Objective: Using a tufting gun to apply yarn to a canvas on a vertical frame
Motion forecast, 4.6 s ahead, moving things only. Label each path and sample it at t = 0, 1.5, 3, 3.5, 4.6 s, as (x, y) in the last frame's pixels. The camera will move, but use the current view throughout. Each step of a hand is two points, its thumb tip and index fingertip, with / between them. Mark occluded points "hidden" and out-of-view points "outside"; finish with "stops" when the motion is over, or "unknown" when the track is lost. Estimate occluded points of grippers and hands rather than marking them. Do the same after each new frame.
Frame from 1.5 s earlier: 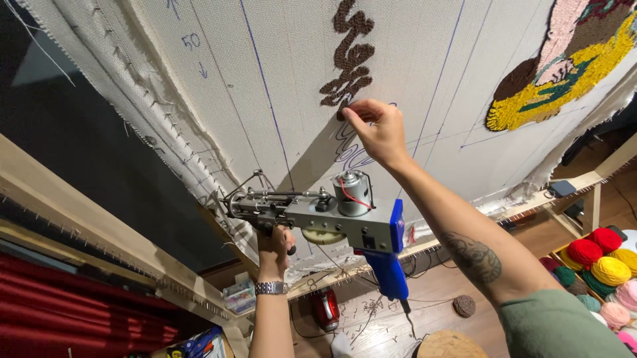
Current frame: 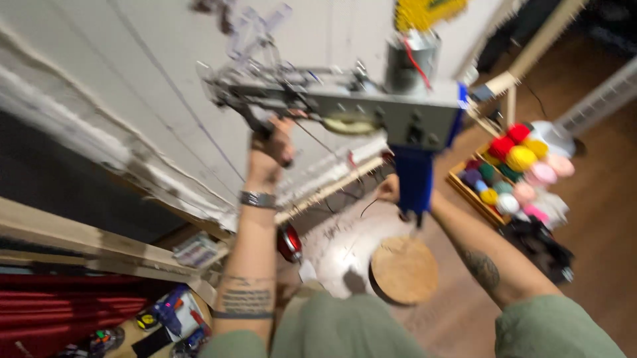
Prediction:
silver and blue tufting gun: (373, 109) (335, 113) (429, 119) (425, 113) (365, 84)
left hand: (289, 120)/(287, 129) (266, 128)/(269, 138) (346, 143)/(348, 142) (345, 131)/(318, 139) (301, 99)/(295, 95)
right hand: (379, 201)/(383, 198) (382, 82)/(366, 67) (445, 149)/(450, 146) (436, 144)/(432, 153) (363, 124)/(367, 132)

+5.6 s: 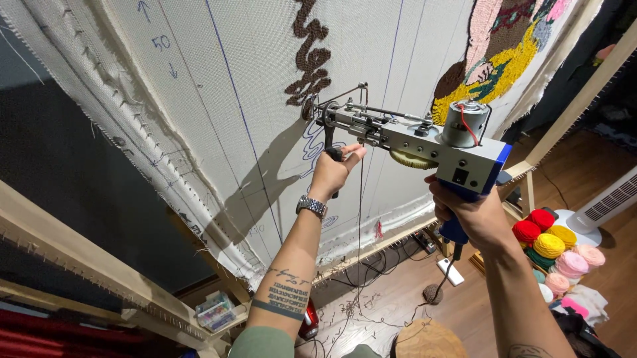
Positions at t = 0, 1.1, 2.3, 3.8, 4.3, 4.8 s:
silver and blue tufting gun: (430, 151) (394, 147) (398, 141) (428, 156) (403, 144) (386, 140)
left hand: (365, 151)/(359, 147) (339, 138)/(338, 138) (347, 137)/(347, 129) (362, 162)/(362, 159) (360, 144)/(355, 138) (346, 136)/(342, 133)
right hand: (431, 185)/(431, 189) (388, 175)/(388, 181) (396, 175)/(394, 168) (425, 195)/(427, 194) (404, 181)/(403, 174) (383, 172)/(390, 189)

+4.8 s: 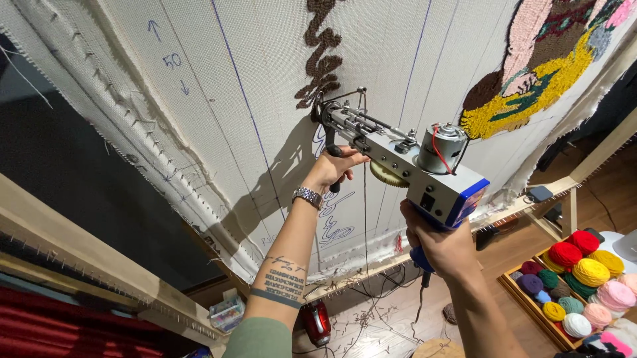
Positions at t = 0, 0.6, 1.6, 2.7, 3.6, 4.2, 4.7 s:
silver and blue tufting gun: (408, 167) (397, 172) (410, 180) (415, 169) (478, 200) (489, 202) (393, 202)
left hand: (366, 157)/(362, 151) (363, 157)/(358, 153) (364, 164)/(360, 158) (358, 154)/(355, 147) (398, 172)/(399, 165) (400, 164)/(401, 156) (317, 202)/(328, 207)
right hand: (400, 210)/(407, 230) (393, 211)/(399, 233) (411, 222)/(411, 222) (407, 213)/(402, 214) (471, 260)/(465, 252) (472, 255)/(464, 232) (489, 227)/(442, 211)

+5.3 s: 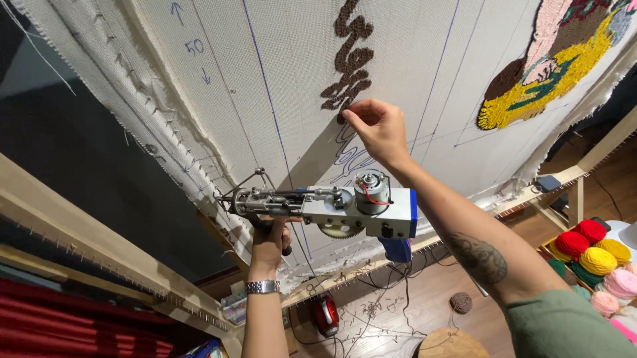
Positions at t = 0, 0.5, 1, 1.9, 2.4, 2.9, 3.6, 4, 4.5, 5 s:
silver and blue tufting gun: (343, 214) (346, 213) (350, 215) (359, 217) (364, 219) (366, 222) (369, 224) (369, 226) (370, 223) (436, 191)
left hand: (282, 213)/(291, 219) (286, 212)/(290, 221) (288, 213)/(289, 225) (297, 215)/(295, 218) (300, 215)/(299, 215) (301, 216)/(299, 219) (305, 216)/(301, 223) (304, 218)/(299, 227) (308, 218)/(303, 225) (352, 193)/(360, 195)
right hand: (343, 112)/(347, 109) (352, 111)/(353, 112) (355, 114)/(350, 107) (348, 119)/(347, 102) (353, 125)/(350, 103) (351, 125)/(349, 102) (352, 126)/(351, 101) (354, 129)/(351, 104) (374, 137)/(369, 108) (475, 254)/(452, 210)

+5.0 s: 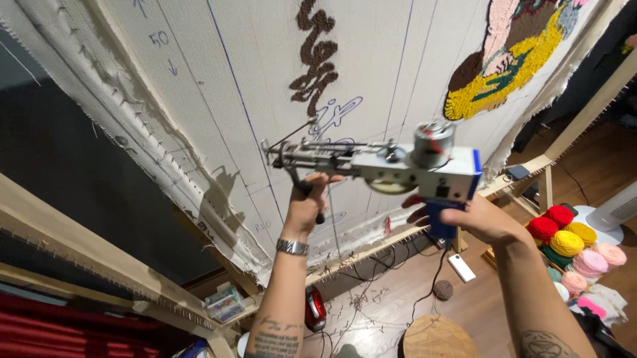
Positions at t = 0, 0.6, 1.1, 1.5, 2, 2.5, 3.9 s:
silver and blue tufting gun: (398, 169) (459, 171) (448, 153) (440, 151) (428, 144) (389, 148) (425, 150)
left hand: (323, 177)/(331, 179) (375, 179)/(381, 182) (379, 150)/(381, 151) (375, 147)/(377, 149) (369, 140)/(367, 140) (350, 133)/(347, 129) (371, 144)/(371, 139)
right hand: (428, 221)/(413, 186) (467, 215)/(459, 208) (451, 203)/(449, 195) (443, 197)/(442, 191) (423, 191)/(434, 188) (389, 187)/(398, 201) (425, 193)/(425, 185)

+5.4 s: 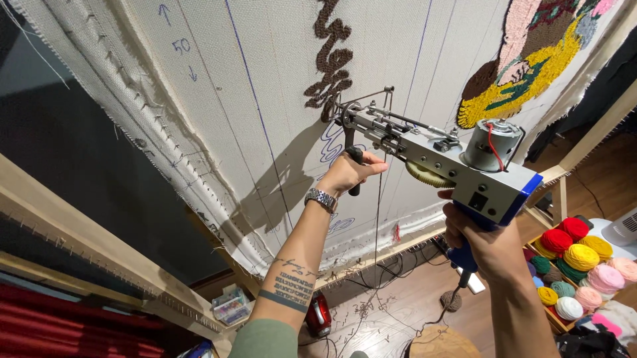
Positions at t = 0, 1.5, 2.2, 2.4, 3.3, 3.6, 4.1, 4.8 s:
silver and blue tufting gun: (445, 166) (406, 141) (448, 152) (472, 161) (493, 172) (490, 173) (485, 179) (462, 180)
left hand: (387, 165)/(384, 167) (370, 135)/(367, 131) (387, 155)/(391, 144) (400, 152)/(407, 150) (337, 108)/(335, 99) (335, 115)/(333, 110) (338, 116)/(334, 115) (398, 166)/(387, 171)
right hand: (446, 209)/(441, 195) (406, 176)/(410, 197) (451, 194)/(449, 185) (480, 211)/(469, 190) (487, 222)/(489, 204) (484, 222)/(485, 205) (483, 226)/(481, 207) (471, 224)/(461, 204)

